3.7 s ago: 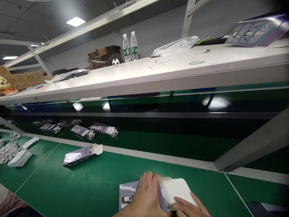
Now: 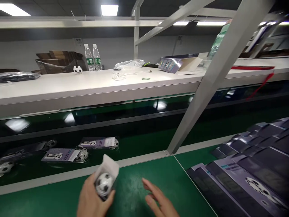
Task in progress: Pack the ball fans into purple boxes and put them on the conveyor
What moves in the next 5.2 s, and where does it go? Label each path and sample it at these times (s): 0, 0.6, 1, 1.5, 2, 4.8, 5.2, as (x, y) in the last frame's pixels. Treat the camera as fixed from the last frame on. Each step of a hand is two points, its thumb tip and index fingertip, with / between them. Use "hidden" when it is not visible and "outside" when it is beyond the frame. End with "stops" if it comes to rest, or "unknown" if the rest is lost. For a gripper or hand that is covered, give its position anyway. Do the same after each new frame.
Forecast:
purple ball fan box: hidden (159, 199) (160, 198) (155, 206) (156, 208) hidden hidden
purple ball fan box: (99, 143) (99, 143) (99, 143) (99, 143) (99, 143) hidden (161, 189)
right hand: (152, 190)/(146, 178) (162, 193)/(159, 180) (161, 190)/(161, 173) outside/(155, 198) (162, 213)/(151, 199) unknown

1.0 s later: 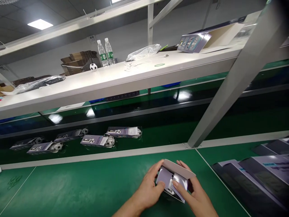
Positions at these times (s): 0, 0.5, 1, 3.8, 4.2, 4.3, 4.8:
purple ball fan box: (173, 181) (169, 186) (168, 184) hidden hidden hidden hidden
purple ball fan box: (124, 132) (124, 132) (124, 132) hidden (174, 173) (175, 174) (185, 192)
left hand: (163, 186)/(164, 163) (165, 206)/(165, 181) (164, 195)/(168, 181) unknown
right hand: (176, 178)/(178, 163) (176, 205)/(169, 183) (176, 197)/(165, 184) unknown

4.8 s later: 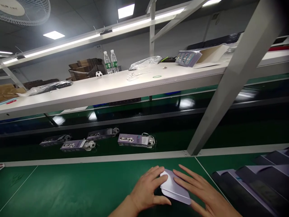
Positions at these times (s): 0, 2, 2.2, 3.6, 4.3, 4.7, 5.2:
purple ball fan box: (136, 140) (153, 138) (155, 140) (169, 187) (170, 195) (168, 190) (169, 190)
left hand: (172, 203)/(168, 176) (155, 151)/(153, 137) (159, 148)/(156, 134) (156, 181)/(154, 171) outside/(165, 181) (170, 209)/(166, 182) (170, 206)/(166, 180)

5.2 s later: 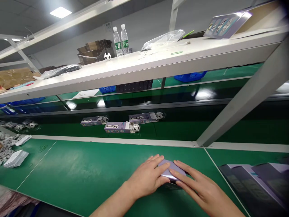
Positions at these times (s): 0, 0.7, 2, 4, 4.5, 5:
purple ball fan box: (121, 127) (121, 127) (121, 127) (153, 126) (131, 145) (103, 169)
purple ball fan box: (145, 118) (145, 118) (145, 118) (177, 118) (163, 130) (146, 172)
left hand: (170, 184)/(169, 164) (156, 175)/(169, 164) (167, 184)/(169, 168) (163, 133)/(166, 128) unknown
right hand: (180, 182)/(169, 170) (182, 183)/(170, 174) (184, 184)/(172, 175) (182, 120)/(183, 118) (178, 134)/(170, 128) unknown

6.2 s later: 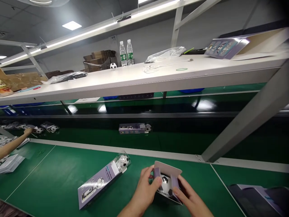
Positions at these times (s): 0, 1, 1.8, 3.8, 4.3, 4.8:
purple ball fan box: (102, 182) (102, 182) (102, 182) (163, 176) (172, 185) (174, 191)
left hand: (160, 178)/(153, 166) (166, 196)/(168, 185) (161, 199)/(169, 188) (169, 194)/(151, 161) (161, 176)/(158, 168) (172, 212)/(171, 187)
right hand: (174, 182)/(171, 172) (178, 198)/(166, 188) (182, 205)/(170, 192) unknown

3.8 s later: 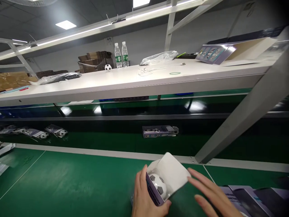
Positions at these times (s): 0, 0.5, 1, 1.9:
purple ball fan box: (158, 183) (166, 192) (170, 200) (168, 197)
left hand: (164, 201)/(146, 166) (156, 182)/(153, 173) outside/(166, 194) (159, 214)/(166, 196)

